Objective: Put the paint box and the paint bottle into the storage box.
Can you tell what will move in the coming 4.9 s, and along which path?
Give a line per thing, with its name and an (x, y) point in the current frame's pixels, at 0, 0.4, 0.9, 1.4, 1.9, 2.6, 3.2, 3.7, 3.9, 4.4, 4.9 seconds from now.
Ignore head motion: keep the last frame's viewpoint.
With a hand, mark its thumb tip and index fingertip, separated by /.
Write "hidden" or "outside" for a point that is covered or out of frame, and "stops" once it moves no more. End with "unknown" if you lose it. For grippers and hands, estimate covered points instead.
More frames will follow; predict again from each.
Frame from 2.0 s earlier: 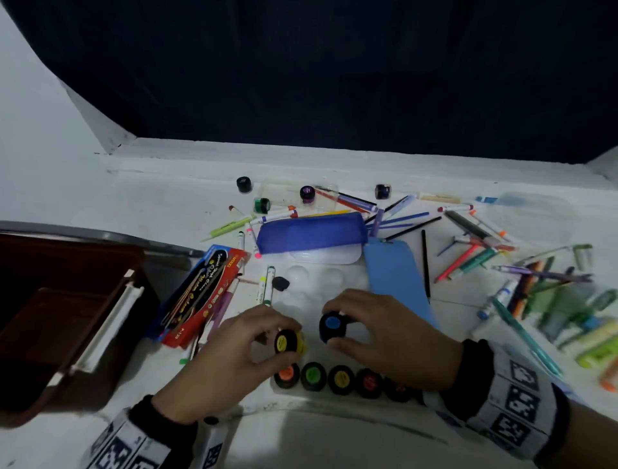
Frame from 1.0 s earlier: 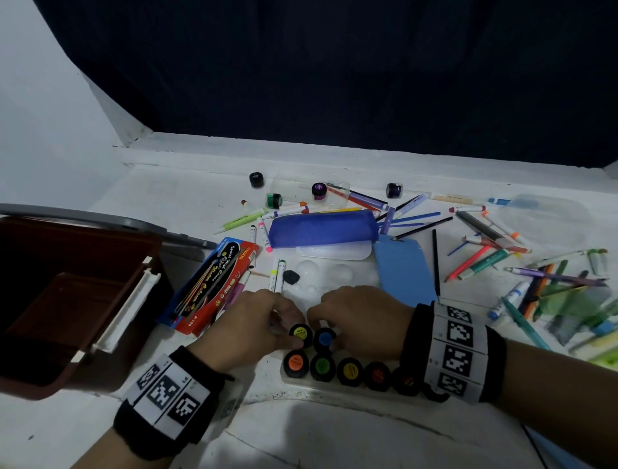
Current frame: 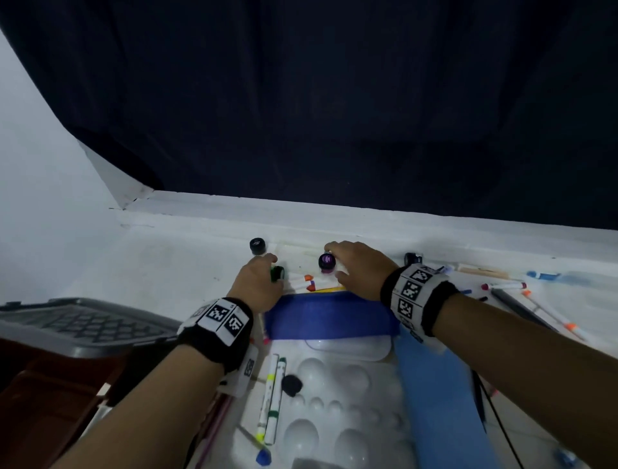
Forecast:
teal green paint bottle: (277, 274) (279, 278) (283, 270) outside outside outside stops
purple paint bottle: (327, 262) (333, 267) (343, 274) outside outside outside stops
black paint bottle: (258, 246) (258, 246) (258, 246) (258, 246) (258, 246) (258, 246) (258, 246) (258, 246) (258, 246) (260, 240) (270, 226)
dark violet paint bottle: (413, 259) (413, 259) (413, 259) (413, 259) (413, 259) (413, 259) (413, 259) (411, 259) (409, 262) (408, 267) (425, 312)
left hand: (278, 279)/(275, 260) (274, 283)/(280, 267) (285, 276)/(287, 255) outside outside outside outside (294, 262)/(298, 266) (270, 232)/(265, 226) (265, 245)/(258, 235) (273, 228)/(272, 220)
right hand: (342, 272)/(329, 253) (341, 269)/(330, 267) (337, 280)/(335, 272) outside outside outside (429, 346)/(428, 339) (415, 265)/(411, 258) (416, 263)/(405, 257) (412, 277)/(403, 267) (425, 329)/(421, 308)

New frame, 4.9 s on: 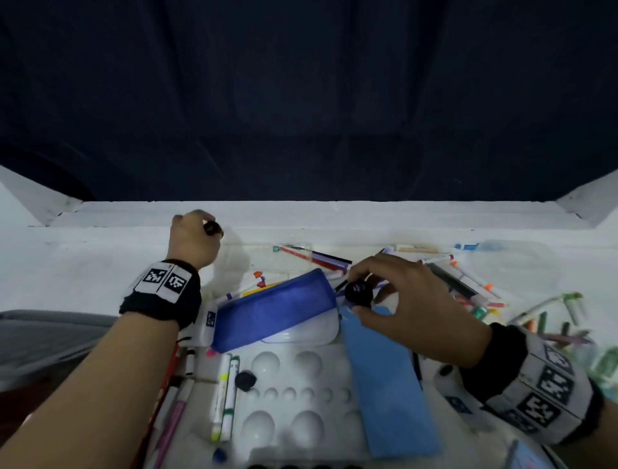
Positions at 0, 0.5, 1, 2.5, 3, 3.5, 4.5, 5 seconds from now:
black paint bottle: (211, 228) (310, 395) outside outside outside outside outside outside
dark violet paint bottle: (359, 293) (412, 435) outside outside outside outside outside outside
left hand: (215, 230)/(213, 221) (326, 417)/(321, 380) outside outside/(269, 466) outside outside outside outside
right hand: (356, 308)/(351, 289) (403, 468)/(398, 427) outside outside/(394, 466) outside outside outside outside

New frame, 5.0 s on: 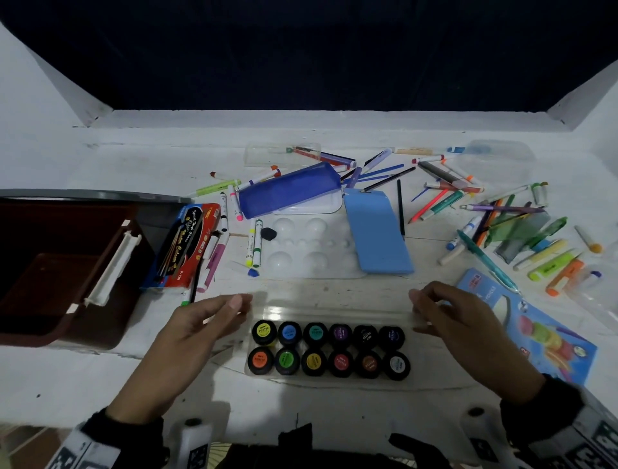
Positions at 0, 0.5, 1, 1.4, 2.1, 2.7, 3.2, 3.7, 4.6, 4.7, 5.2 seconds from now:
yellow paint bottle: (264, 332) (264, 332) (263, 329) (248, 295) (246, 292) (242, 293) (166, 217) outside (9, 256) (13, 255) (3, 255)
blue paint bottle: (289, 333) (289, 333) (288, 331) (271, 295) (269, 292) (267, 293) (197, 227) outside (33, 255) (38, 255) (28, 256)
teal green paint bottle: (315, 334) (315, 334) (316, 332) (295, 294) (293, 291) (290, 292) (226, 234) (23, 243) (55, 253) (59, 253) (50, 256)
purple paint bottle: (340, 335) (340, 335) (340, 333) (319, 294) (317, 291) (314, 291) (257, 243) (75, 245) (82, 251) (87, 251) (76, 256)
black paint bottle: (365, 337) (365, 337) (365, 334) (342, 294) (339, 291) hidden hidden hidden hidden hidden hidden
dark violet paint bottle: (391, 337) (391, 337) (389, 335) (365, 294) (361, 290) hidden hidden hidden hidden hidden hidden
clear plastic paint box with bottles: (327, 348) (327, 347) (327, 349) (306, 307) (304, 304) (286, 307) (212, 249) (5, 264) (37, 266) (42, 265) (29, 266)
left hand: (236, 303)/(254, 296) (254, 350)/(257, 326) (253, 354)/(254, 324) (236, 314)/(240, 298) (237, 310)/(229, 312) (231, 321)/(233, 302) (104, 258)/(113, 228) outside outside outside outside
right hand: (411, 293)/(417, 315) (379, 340)/(383, 311) (377, 342)/(384, 325) (367, 305)/(367, 280) (358, 299)/(377, 299) (323, 345)/(312, 286) (257, 301)/(257, 232) (38, 313)/(50, 227) (51, 291)/(60, 245) (58, 289)/(62, 245) (44, 277)/(53, 246)

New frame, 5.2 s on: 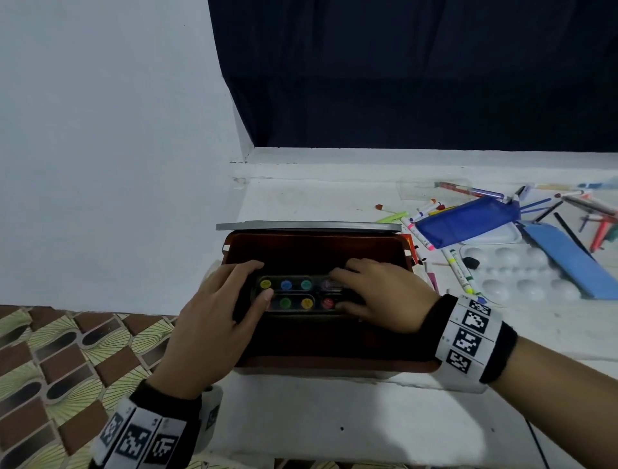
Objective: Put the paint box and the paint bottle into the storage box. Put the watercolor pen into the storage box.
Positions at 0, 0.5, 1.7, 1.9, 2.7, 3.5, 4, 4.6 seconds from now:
clear plastic paint box with bottles: (307, 295) (334, 294) stops
red and blue watercolor pen box: (409, 249) (409, 249) (424, 246) (426, 243) (448, 206) (561, 300) (548, 312) (542, 365)
clear plastic pen tray: (434, 190) (434, 190) (434, 190) (434, 190) (441, 180) outside outside outside
left hand: (269, 294)/(265, 266) (361, 292)/(361, 271) (448, 266)/(435, 251) (454, 274)/(436, 248) (465, 246)/(453, 209) (573, 330)/(582, 326) (616, 346)/(564, 328) (582, 348)/(521, 316)
right hand: (337, 305)/(328, 275) (444, 273)/(436, 265) (527, 216)/(522, 210) (492, 196)/(487, 190) (477, 179)/(465, 178) outside outside outside

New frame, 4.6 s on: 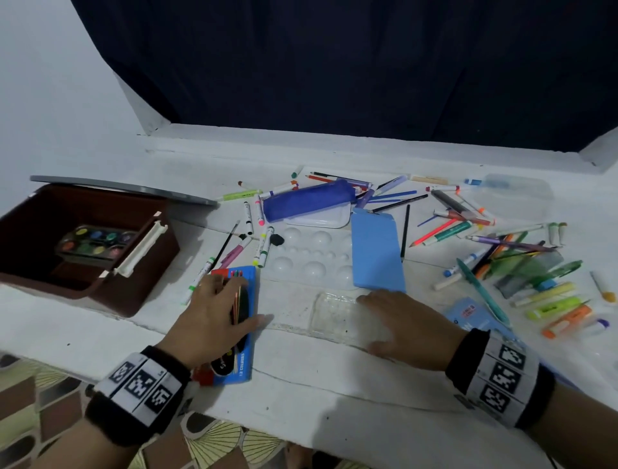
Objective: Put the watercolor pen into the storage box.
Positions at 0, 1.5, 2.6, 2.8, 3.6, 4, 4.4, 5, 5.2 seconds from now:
red and blue watercolor pen box: (230, 324) (247, 318) (247, 314) (248, 312) (252, 312) (237, 308) stops
clear plastic pen tray: (355, 319) (345, 319) (326, 321) (324, 321) (330, 318) (361, 317) stops
white marker with blue cap: (246, 277) (246, 277) (246, 277) (246, 277) (246, 277) (246, 277) (243, 280) (306, 317) (306, 318)
white marker with pale peach cap: (448, 281) (448, 281) (448, 281) (448, 281) (448, 281) (448, 281) (438, 281) (371, 300) (357, 319)
left hand: (268, 316)/(250, 284) (266, 342)/(281, 286) (282, 349)/(290, 292) (282, 348)/(290, 293) (285, 353)/(291, 292) (226, 283)/(244, 271) (239, 284)/(245, 277) (313, 320)/(305, 323) (316, 321)/(288, 326)
right hand: (362, 342)/(354, 294) (356, 345)/(349, 290) (334, 350)/(324, 299) (333, 348)/(321, 297) (331, 347)/(330, 297) (403, 272)/(403, 265) (441, 278)/(439, 279) (366, 299)/(362, 298) (353, 318)/(345, 312)

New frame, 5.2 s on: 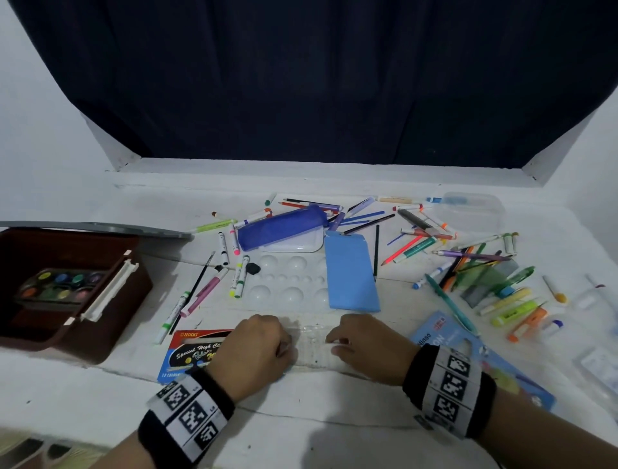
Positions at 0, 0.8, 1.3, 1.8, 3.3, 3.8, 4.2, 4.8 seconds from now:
white marker with pale peach cap: (334, 342) (309, 347) (294, 338) (293, 350) hidden hidden hidden hidden
left hand: (295, 349)/(267, 357) (291, 355)/(289, 331) (291, 358)/(285, 336) (290, 358)/(287, 332) (397, 260)/(396, 261) (434, 244)/(437, 247) (439, 244)/(440, 243) (437, 247)/(442, 241)
right hand: (331, 342)/(324, 336) (309, 346)/(301, 344) (287, 355)/(294, 323) (284, 356)/(297, 341) (484, 286)/(482, 270) (493, 300)/(477, 291) (527, 237)/(522, 234) (512, 245)/(513, 236)

